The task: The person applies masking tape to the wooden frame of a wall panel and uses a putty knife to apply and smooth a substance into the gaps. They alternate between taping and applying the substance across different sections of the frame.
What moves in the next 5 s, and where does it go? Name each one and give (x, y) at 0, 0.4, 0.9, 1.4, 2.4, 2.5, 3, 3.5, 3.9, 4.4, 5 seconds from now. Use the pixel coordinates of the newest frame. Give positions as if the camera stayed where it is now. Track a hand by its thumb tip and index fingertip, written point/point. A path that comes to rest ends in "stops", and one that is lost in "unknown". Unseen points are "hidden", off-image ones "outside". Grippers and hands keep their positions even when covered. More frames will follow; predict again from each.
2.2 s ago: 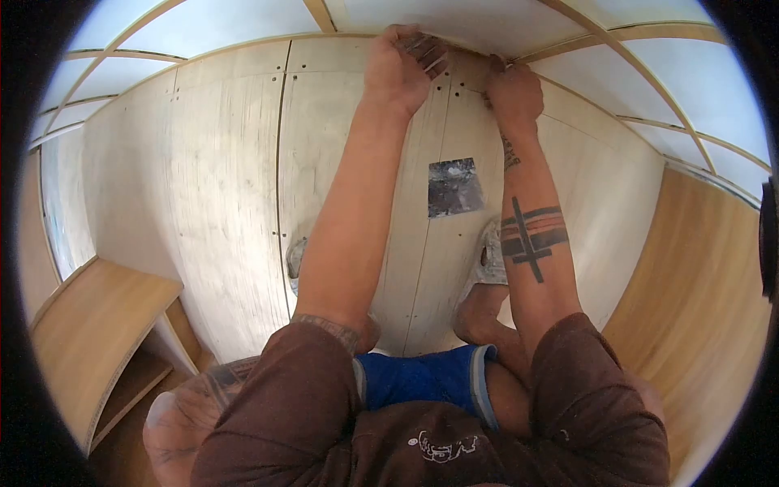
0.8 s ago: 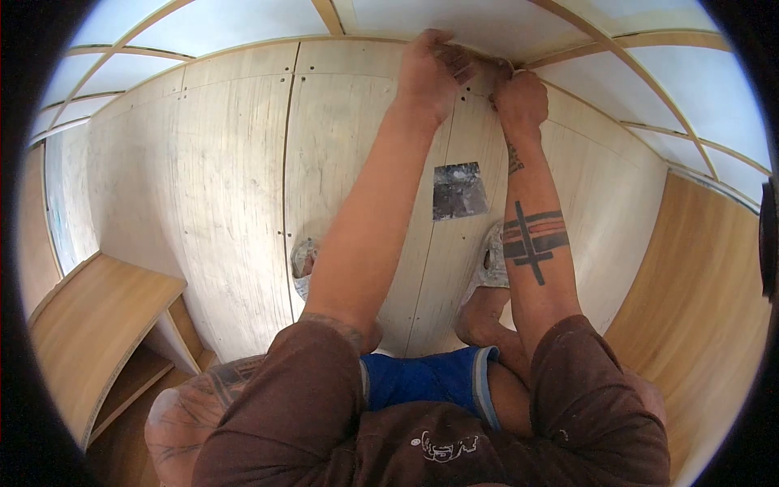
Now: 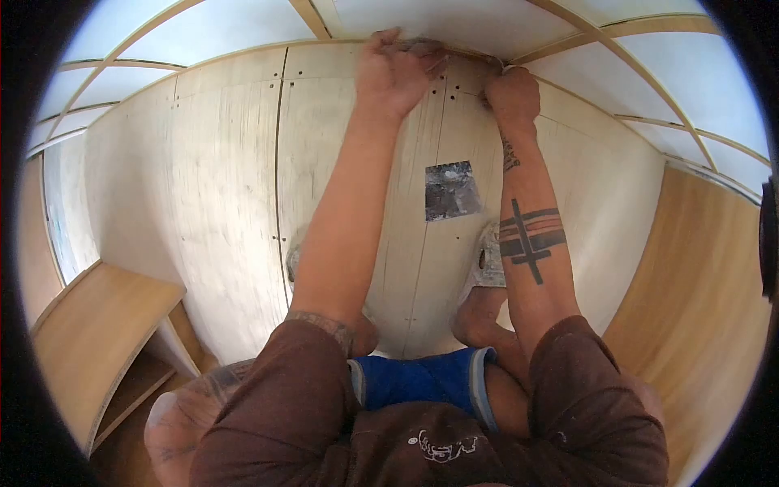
roll of masking tape: (508, 69) (509, 69) (512, 71) (518, 74) (523, 77) (523, 76) (545, 85) (541, 83) stops
left hand: (397, 27)/(429, 21) (414, 38)/(430, 31) (467, 49)/(473, 47) (480, 56)/(466, 52) (480, 53)/(467, 48) (482, 53)/(467, 49) (481, 54)/(465, 50) (487, 57)/(470, 52) (499, 59)/(484, 51) (459, 48)/(436, 47) (464, 57)/(446, 56)
right hand: (495, 63)/(505, 75) (490, 57)/(504, 79) (489, 59)/(500, 77) (492, 61)/(503, 80) (495, 65)/(506, 82) (497, 68)/(509, 84) (517, 79)/(533, 95) (525, 84)/(528, 89) (521, 82)/(525, 89) (517, 71)/(526, 90) (524, 84)/(525, 89)

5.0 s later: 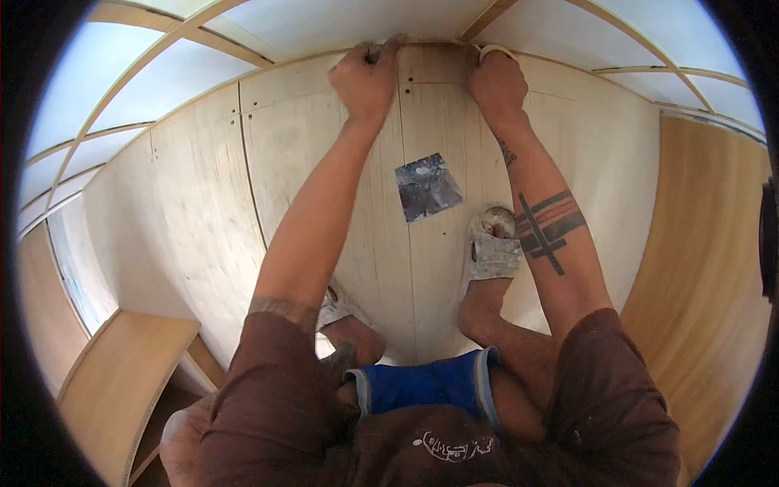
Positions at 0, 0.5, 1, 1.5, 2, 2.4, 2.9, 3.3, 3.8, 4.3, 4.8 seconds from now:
roll of masking tape: (497, 54) (498, 53) (502, 56) (499, 55) (499, 54) (500, 55) (499, 54) (496, 54) (530, 64) (572, 79) (621, 198)
stained metal putty knife: (427, 187) (435, 185) (418, 164) (427, 64) (436, 67) (435, 60) (438, 56) (439, 55) (447, 53) (430, 79) (419, 58)
left hand: (404, 47)/(387, 50) (428, 191)/(418, 153) (424, 168)/(416, 144) (434, 72)/(417, 77) (442, 65)/(432, 64) (437, 63)/(428, 64) (441, 59)/(433, 58) (441, 58)/(434, 55) (447, 56)/(442, 53) (432, 99)/(422, 92) (430, 60)/(413, 55)
right hand: (481, 59)/(486, 63) (469, 49)/(485, 66) (471, 48)/(485, 65) (469, 45)/(484, 66) (467, 46)/(484, 66) (468, 47)/(485, 66) (468, 46)/(485, 68) (468, 47)/(483, 69) (458, 47)/(479, 76) (571, 114)/(599, 110) (601, 224)/(624, 227)

